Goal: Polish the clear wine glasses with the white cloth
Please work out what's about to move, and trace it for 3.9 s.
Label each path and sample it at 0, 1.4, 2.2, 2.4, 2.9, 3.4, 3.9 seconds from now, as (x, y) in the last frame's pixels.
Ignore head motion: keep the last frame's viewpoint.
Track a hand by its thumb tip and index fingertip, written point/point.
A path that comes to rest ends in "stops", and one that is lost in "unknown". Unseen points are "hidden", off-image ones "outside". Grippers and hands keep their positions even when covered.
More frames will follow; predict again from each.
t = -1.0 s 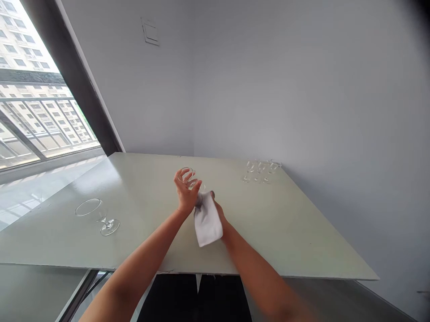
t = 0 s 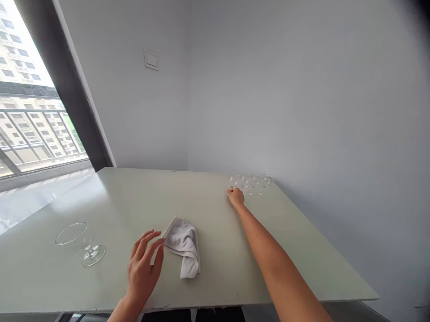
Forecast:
white cloth: (184, 244) (207, 222) (197, 234) (203, 244) (198, 243) (191, 243) (211, 207)
clear wine glass: (79, 243) (178, 204) (184, 222) (175, 239) (172, 234) (172, 229) (170, 215)
left hand: (161, 248)/(166, 242) (183, 214)/(174, 198) (191, 225)/(192, 214) (190, 224)/(188, 239) (186, 228)/(182, 238) (183, 232)/(176, 233) (174, 220)/(173, 223)
right hand: (229, 191)/(229, 191) (214, 203)/(214, 208) (200, 222)/(197, 224) (205, 238)/(205, 239) (198, 238)/(198, 238) (191, 241)/(188, 238) (210, 217)/(205, 214)

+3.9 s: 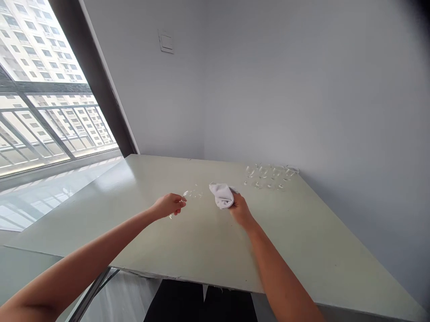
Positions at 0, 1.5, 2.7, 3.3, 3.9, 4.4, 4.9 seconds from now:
white cloth: (222, 195) (214, 217) (221, 201) (204, 218) stops
clear wine glass: (183, 199) (211, 194) (207, 188) (196, 181) (230, 178) (238, 174) (237, 173)
left hand: (187, 204)/(186, 207) (215, 198)/(212, 186) (212, 187)/(205, 179) (205, 185)/(193, 172) (216, 203)/(213, 187) (212, 200)/(213, 196) (205, 193)/(209, 193)
right hand: (221, 204)/(217, 201) (217, 204)/(216, 209) (232, 189)/(221, 189) (210, 202)/(212, 201) (227, 184)/(225, 185) (234, 180)/(233, 180) (211, 211)/(211, 205)

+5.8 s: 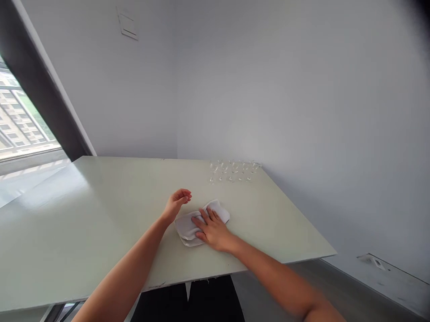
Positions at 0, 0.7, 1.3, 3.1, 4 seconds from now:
white cloth: (200, 224) (207, 210) (201, 211) stops
clear wine glass: (224, 170) (224, 170) (224, 170) (224, 170) (201, 169)
left hand: (189, 197)/(190, 194) (191, 198)/(191, 197) (212, 179)/(206, 169) unknown
right hand: (199, 230)/(195, 217) (194, 211)/(195, 206) (188, 214)/(187, 211) stops

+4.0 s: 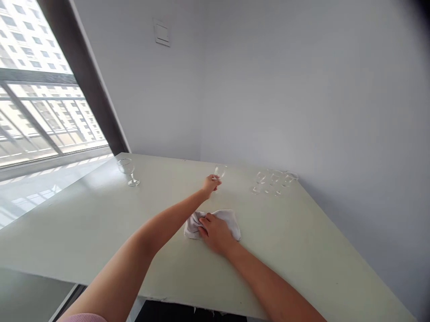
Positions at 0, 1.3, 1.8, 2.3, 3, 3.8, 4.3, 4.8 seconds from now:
clear wine glass: (219, 175) (103, 177) stops
clear wine glass: (259, 182) (259, 182) (259, 182) (247, 178) (140, 186) hidden hidden hidden
clear wine glass: (271, 182) (271, 182) (271, 182) (271, 182) (271, 182) (271, 182) (274, 181) (232, 176)
left hand: (221, 182)/(219, 179) (196, 186)/(196, 183) (262, 191)/(253, 179) (250, 180)/(249, 180) (151, 188)/(147, 188) unknown

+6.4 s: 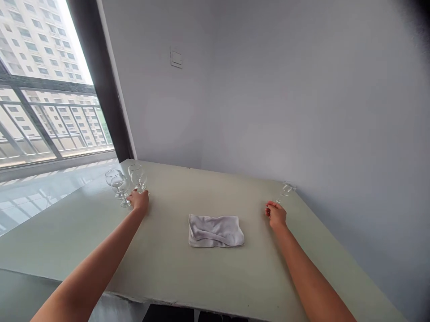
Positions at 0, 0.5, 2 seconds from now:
left hand: (148, 191)/(140, 188) (164, 207)/(161, 199) unknown
right hand: (268, 205)/(268, 203) (274, 196)/(280, 193) (232, 236)/(220, 235)

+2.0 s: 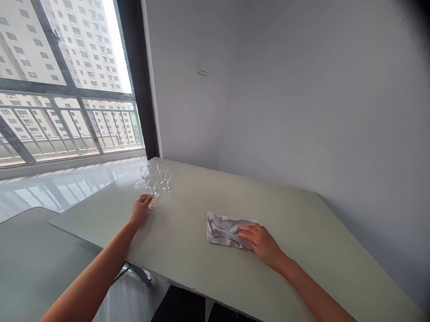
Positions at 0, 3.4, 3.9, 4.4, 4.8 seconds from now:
white cloth: (230, 231) (242, 223) (258, 210) (242, 213) (232, 224)
clear wine glass: (166, 177) (170, 177) (221, 198) (217, 201) (217, 204)
right hand: (250, 238)/(238, 236) (238, 219)/(244, 210) (270, 208)/(264, 206) (243, 218)/(239, 210) (234, 218)/(227, 222)

